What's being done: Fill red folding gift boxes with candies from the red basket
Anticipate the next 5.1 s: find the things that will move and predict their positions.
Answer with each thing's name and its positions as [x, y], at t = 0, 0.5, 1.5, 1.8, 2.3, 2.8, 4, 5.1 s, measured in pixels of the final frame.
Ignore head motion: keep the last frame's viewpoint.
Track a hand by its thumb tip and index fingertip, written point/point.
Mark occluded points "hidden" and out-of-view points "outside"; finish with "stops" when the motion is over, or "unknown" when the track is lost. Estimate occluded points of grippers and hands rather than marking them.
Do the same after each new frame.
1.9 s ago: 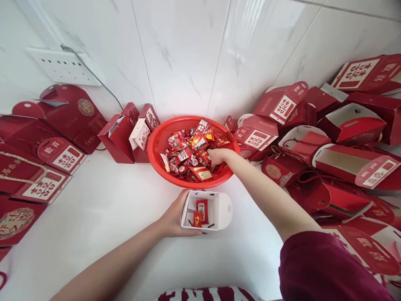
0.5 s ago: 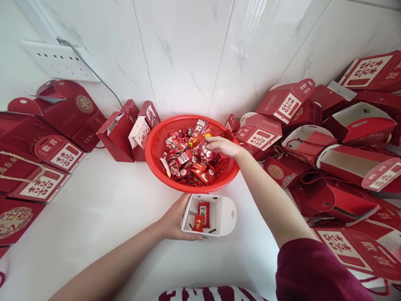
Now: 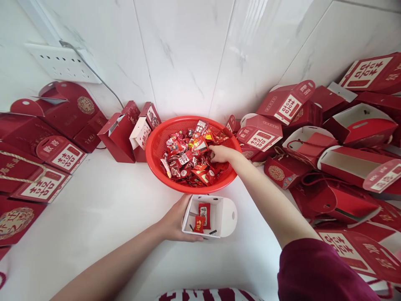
small red gift box with tan cord: [206, 216] [206, 217] [204, 217] [204, 217] [205, 217] [206, 216] [206, 217] [205, 248]
red and white wrapped candy: hidden hidden hidden hidden hidden [205, 167] [204, 212] hidden
left hand: [201, 244]/[203, 196] [202, 243]/[204, 196] [200, 246]/[203, 194] [200, 248]/[203, 195] [200, 245]/[202, 195] [200, 244]/[202, 195] [202, 240]/[203, 193] [188, 249]/[187, 215]
right hand: [211, 164]/[207, 158] [205, 159]/[206, 157] [195, 176]/[196, 172] [195, 174]/[194, 172] [205, 178]/[196, 178] [206, 169]/[202, 165] [213, 195]/[211, 196] outside/[209, 243]

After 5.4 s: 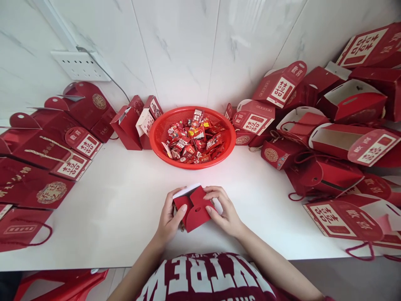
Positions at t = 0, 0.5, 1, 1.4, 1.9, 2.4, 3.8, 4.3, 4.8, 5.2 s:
small red gift box with tan cord: [194, 208] [195, 206] [131, 213] [104, 175] [107, 147] [113, 133] [119, 117] [113, 112] [112, 116] [112, 116]
small red gift box with red cord: [385, 219] [385, 219] hidden hidden hidden hidden hidden hidden hidden [368, 228]
left hand: [184, 204]/[183, 190] [199, 222]/[201, 195] [132, 223]/[121, 201] [103, 173]/[88, 164] [107, 144]/[96, 135] [120, 131]/[116, 119] [125, 118]/[118, 111] [118, 104]/[109, 96] [147, 166]/[151, 159] [174, 191]/[180, 177]
right hand: [209, 206]/[205, 200] [203, 205]/[199, 191] [214, 201]/[210, 187] [210, 199]/[208, 188] [207, 196]/[206, 187] [207, 192]/[204, 187] [203, 190]/[202, 190] [209, 189]/[205, 185] [349, 189]/[371, 185] [351, 220]/[362, 218]

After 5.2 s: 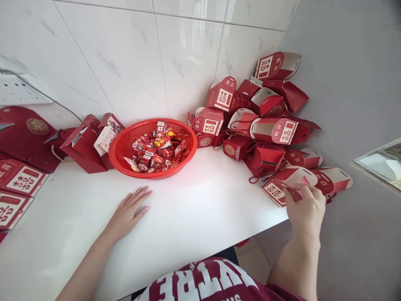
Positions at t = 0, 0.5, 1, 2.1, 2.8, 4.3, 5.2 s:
small red gift box with red cord: [298, 192] [186, 205] [175, 204] [178, 215] [171, 222] [166, 201] [165, 197]
left hand: [148, 208]/[152, 193] [137, 204]/[141, 190] [156, 205]/[157, 211] [171, 231]/[162, 230] [169, 255]/[168, 195] [163, 226]/[150, 183] [164, 215]/[154, 180]
right hand: [287, 189]/[293, 186] [220, 200]/[209, 204] [193, 202]/[188, 204] [181, 196]/[175, 185] [171, 192]/[166, 198] unknown

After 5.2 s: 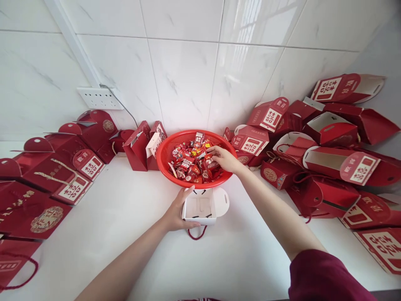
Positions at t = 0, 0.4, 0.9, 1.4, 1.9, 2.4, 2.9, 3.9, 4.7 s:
dark red candy packet with white label: hidden hidden [203, 170] [213, 180] [200, 207] stops
right hand: [214, 157]/[206, 153] [205, 154]/[200, 152] [208, 177]/[199, 167] [211, 170]/[208, 171] [228, 169]/[220, 169] [220, 166]/[219, 158] [218, 173]/[215, 169] [207, 158]/[214, 160] [213, 170]/[211, 170]

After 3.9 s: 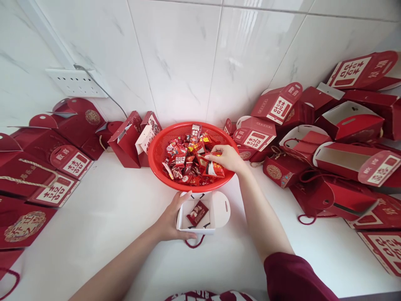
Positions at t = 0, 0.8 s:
right hand: [205, 156]/[213, 158] [211, 168]/[209, 168]

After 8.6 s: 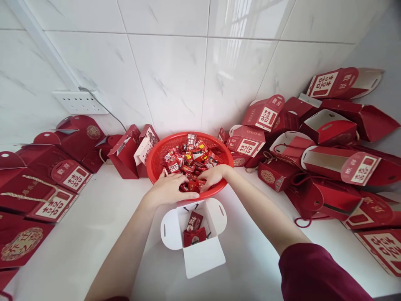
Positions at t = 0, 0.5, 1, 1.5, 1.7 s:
small red wrapped candy: hidden hidden [202, 169] [197, 191] [198, 228]
right hand: [205, 195]/[204, 188] [197, 172]/[192, 172] [197, 158]/[195, 169] [200, 202]/[195, 191] [217, 210]/[209, 201]

